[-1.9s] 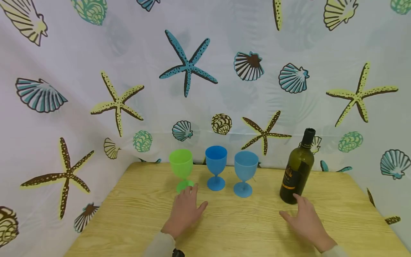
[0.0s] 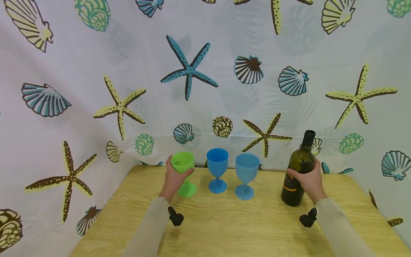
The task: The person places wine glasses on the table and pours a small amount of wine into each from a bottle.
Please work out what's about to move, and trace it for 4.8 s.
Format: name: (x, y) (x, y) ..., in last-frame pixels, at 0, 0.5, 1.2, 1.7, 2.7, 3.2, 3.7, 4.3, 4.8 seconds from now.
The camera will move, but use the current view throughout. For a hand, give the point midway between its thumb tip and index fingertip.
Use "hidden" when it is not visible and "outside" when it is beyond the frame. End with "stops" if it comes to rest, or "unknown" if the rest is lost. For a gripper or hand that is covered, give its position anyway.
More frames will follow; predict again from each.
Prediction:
green plastic goblet: (184, 171) (186, 173) (193, 183) (203, 191) (219, 200) (227, 203) (232, 206) (237, 207) (238, 207)
dark green wine bottle: (299, 171) (299, 170) (299, 172) (299, 178) (294, 188) (288, 192) (287, 195) (294, 197) (298, 195)
left hand: (174, 158) (177, 161) (184, 169) (193, 176) (207, 183) (213, 183) (217, 184) (222, 184) (223, 184)
right hand: (281, 158) (278, 158) (278, 159) (276, 164) (267, 176) (262, 184) (261, 188) (264, 188) (266, 187)

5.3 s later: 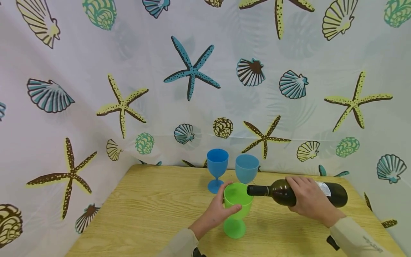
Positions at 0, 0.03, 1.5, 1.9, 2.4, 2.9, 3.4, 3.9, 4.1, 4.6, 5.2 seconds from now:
dark green wine bottle: (299, 193) (300, 193) (302, 186) stops

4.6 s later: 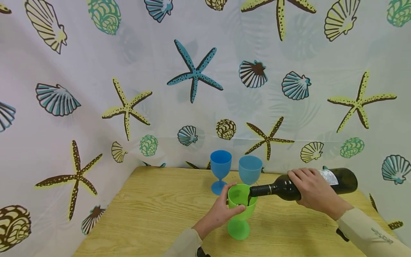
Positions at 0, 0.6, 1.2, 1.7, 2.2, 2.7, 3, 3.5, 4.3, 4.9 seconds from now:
dark green wine bottle: (306, 185) (306, 185) (306, 185) (306, 185) (306, 184) (306, 184) (306, 184) (306, 184) (301, 193) (297, 197)

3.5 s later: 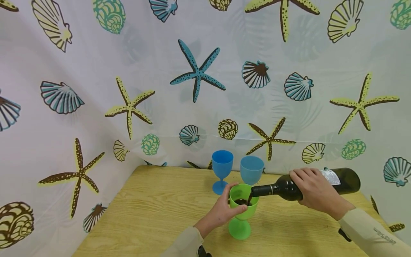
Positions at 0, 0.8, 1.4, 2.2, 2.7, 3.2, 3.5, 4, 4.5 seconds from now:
dark green wine bottle: (308, 185) (303, 194) (299, 198) (294, 193) (300, 190) (305, 188) (306, 190) (302, 193) (298, 195)
right hand: (273, 182) (270, 186) (267, 188) (267, 184) (273, 177) (282, 174) (284, 175) (280, 178) (276, 180)

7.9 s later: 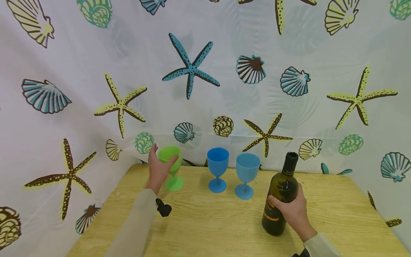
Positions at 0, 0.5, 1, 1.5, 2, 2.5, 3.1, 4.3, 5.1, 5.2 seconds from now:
dark blue plastic goblet: (218, 168) (218, 168) (218, 168) (219, 167) (219, 167) (218, 169) (219, 177) (231, 194) (243, 202) (245, 203)
left hand: (161, 146) (188, 143) (201, 153) (203, 154) (205, 152) (206, 153) (206, 160) (217, 174) (227, 180) (229, 181)

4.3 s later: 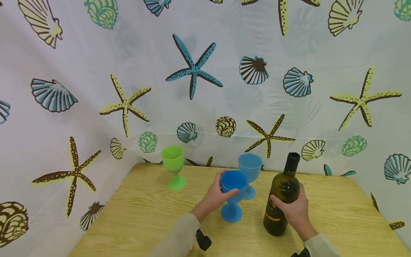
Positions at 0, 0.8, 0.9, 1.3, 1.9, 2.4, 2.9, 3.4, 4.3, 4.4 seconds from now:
dark blue plastic goblet: (233, 193) (245, 201) (247, 202) (253, 204) (257, 205) stops
dark green wine bottle: (283, 196) (287, 194) (289, 192) (297, 192) (306, 196) (315, 199) (318, 197) (319, 192) (320, 188) (320, 188)
left hand: (220, 174) (229, 180) (231, 180) (238, 182) (242, 182) (242, 182) unknown
right hand: (262, 181) (266, 179) (268, 178) (273, 177) (279, 185) (283, 187) (285, 186) (284, 184) stops

